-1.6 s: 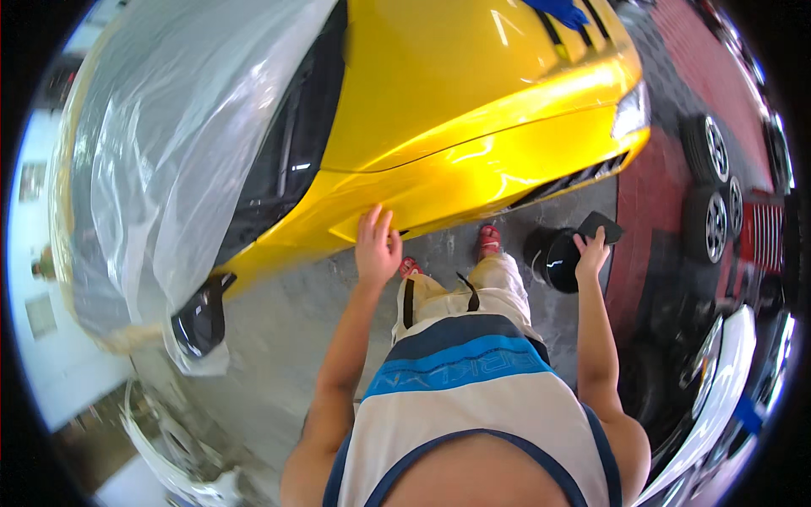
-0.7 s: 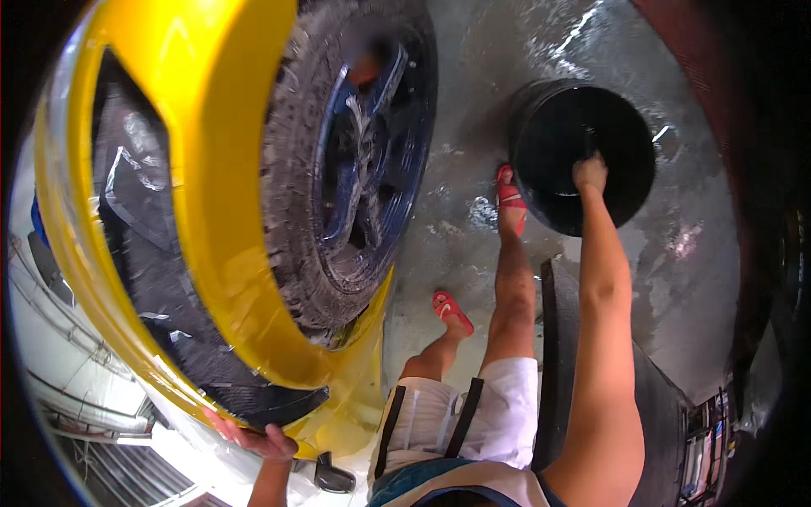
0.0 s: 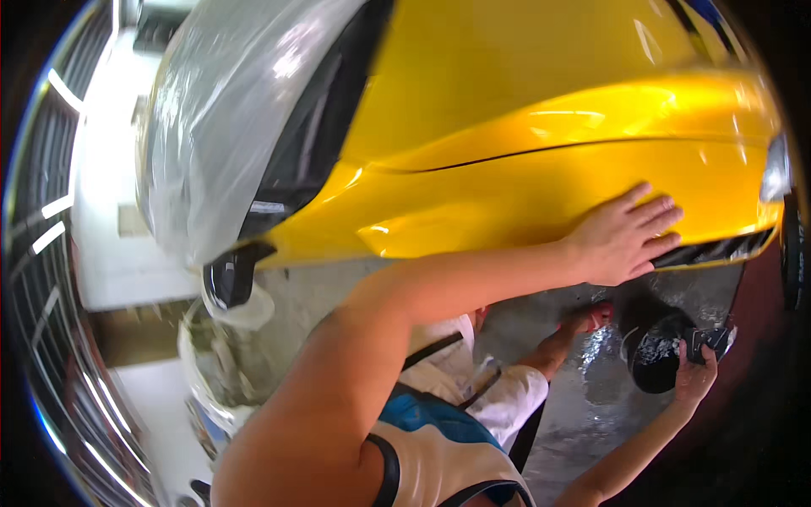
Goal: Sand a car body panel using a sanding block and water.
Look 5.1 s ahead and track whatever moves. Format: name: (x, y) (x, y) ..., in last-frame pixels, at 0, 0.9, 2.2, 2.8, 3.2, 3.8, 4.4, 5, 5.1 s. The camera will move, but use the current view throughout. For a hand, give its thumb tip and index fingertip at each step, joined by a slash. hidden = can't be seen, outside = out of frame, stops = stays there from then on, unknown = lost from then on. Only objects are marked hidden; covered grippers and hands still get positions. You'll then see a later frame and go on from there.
dark gray folded sandpaper: (705, 343) (552, 264) (401, 157) (414, 167) (359, 173) (444, 169) (377, 190) (439, 255) (437, 210)
left hand: (647, 271)/(669, 236) (503, 234)/(530, 198) (488, 63)/(510, 47) (463, 46)/(485, 39) (461, 47)/(486, 37) (460, 41)/(484, 26) (451, 41)/(476, 27) (469, 45)/(491, 34) (468, 39)/(490, 29)
right hand: (702, 348)/(703, 336) (561, 277)/(565, 240) (371, 181)/(410, 155) (384, 183)/(438, 175) (364, 185)/(401, 163) (397, 176)/(459, 182) (369, 201)/(417, 198) (418, 246)/(451, 231) (429, 209)/(457, 197)

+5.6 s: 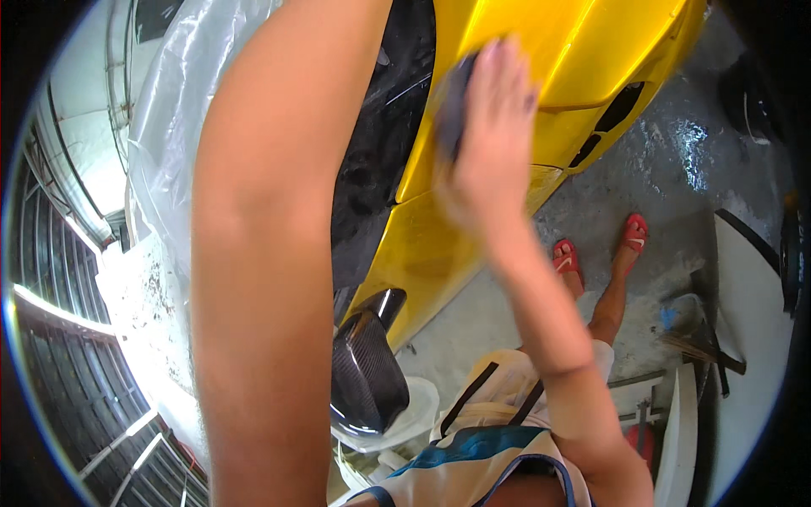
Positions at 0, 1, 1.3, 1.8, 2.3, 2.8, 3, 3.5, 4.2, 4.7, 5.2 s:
dark gray folded sandpaper: (457, 104) (435, 42) (415, 96) (452, 75) (441, 57) outside (398, 165) (437, 189) (498, 192) (528, 190) (513, 188)
right hand: (451, 128)/(484, 60) (440, 51)/outside (424, 120)/(467, 50) (424, 137)/(486, 82) (442, 60)/(522, 32) outside (413, 147)/(467, 93) (463, 196)/(469, 138) (507, 183)/(501, 127) (528, 184)/(515, 135) (522, 185)/(532, 133)

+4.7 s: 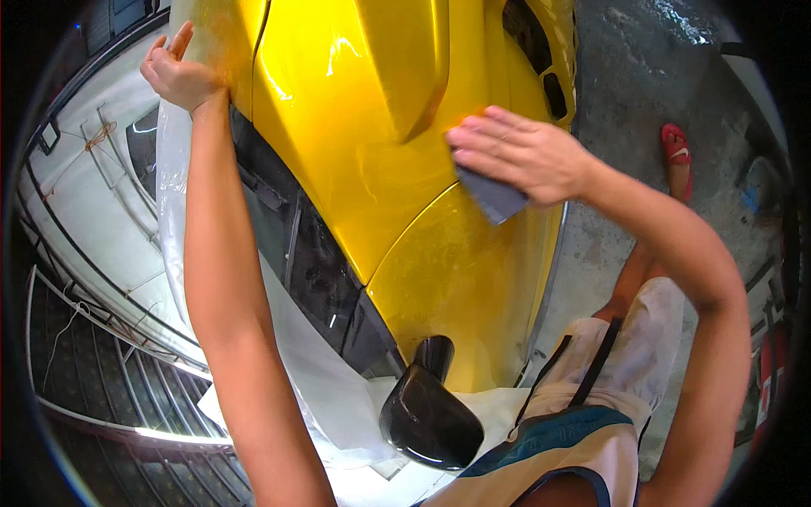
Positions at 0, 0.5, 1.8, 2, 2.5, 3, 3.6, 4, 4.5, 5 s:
dark gray folded sandpaper: (490, 189) (475, 196) (501, 136) (526, 44) (471, 137) (482, 38) outside (481, 17) outside (463, 8)
left hand: (156, 51)/(163, 36) (152, 50)/(162, 33) (142, 97)/(144, 87) (421, 242)/(387, 177) (640, 124)/(638, 117) (619, 133)/(617, 128) (620, 116)/(621, 110) (614, 106)/(617, 100) (623, 109)/(624, 103) (632, 105)/(631, 100)
right hand: (493, 181)/(438, 151) (488, 185)/(456, 136) (517, 108)/(465, 98) (526, 39)/(479, 42) (473, 104)/(424, 141) (478, 31)/(422, 61) outside/(426, 3) (509, 17)/outside (512, 9)/outside (490, 1)/(420, 12)

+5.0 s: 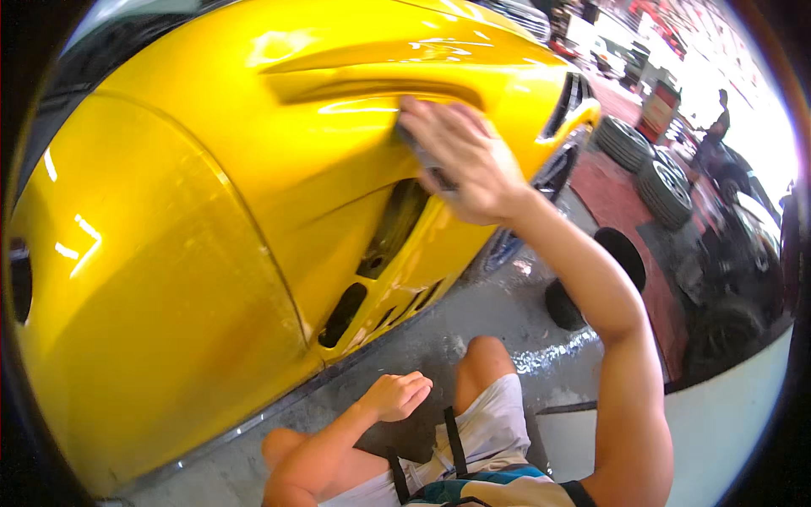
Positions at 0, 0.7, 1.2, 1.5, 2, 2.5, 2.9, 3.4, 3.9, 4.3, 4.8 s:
dark gray folded sandpaper: (424, 152) (459, 153) (317, 186) (282, 187) (286, 190) (208, 110) (212, 110) (161, 92) (172, 91) (193, 98) (263, 163)
right hand: (438, 177)/(413, 112) (469, 172)/(446, 111) (335, 203)/(293, 133) (294, 211)/(259, 132) (282, 218)/(259, 138) (210, 139)/(179, 61) (218, 141)/(177, 78) (163, 118)/(131, 67) (161, 126)/(140, 87) (185, 128)/(172, 64) (241, 191)/(254, 105)

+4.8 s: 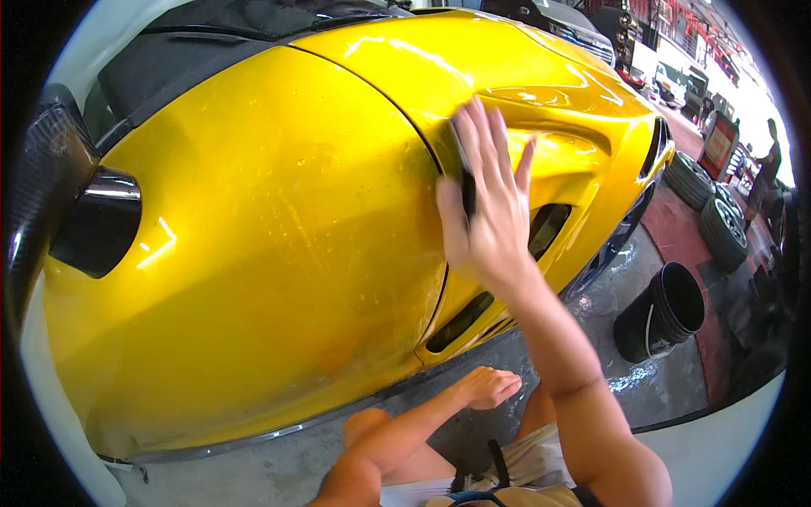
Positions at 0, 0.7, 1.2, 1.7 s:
dark gray folded sandpaper: (464, 167) (474, 198) (449, 168) (463, 210)
left hand: (515, 387)/(514, 385) (514, 388)/(514, 386) (521, 408)/(518, 406) (521, 400)/(519, 401)
right hand: (432, 188)/(464, 115) (454, 223)/(464, 148) (436, 202)/(442, 118) (453, 238)/(464, 171)

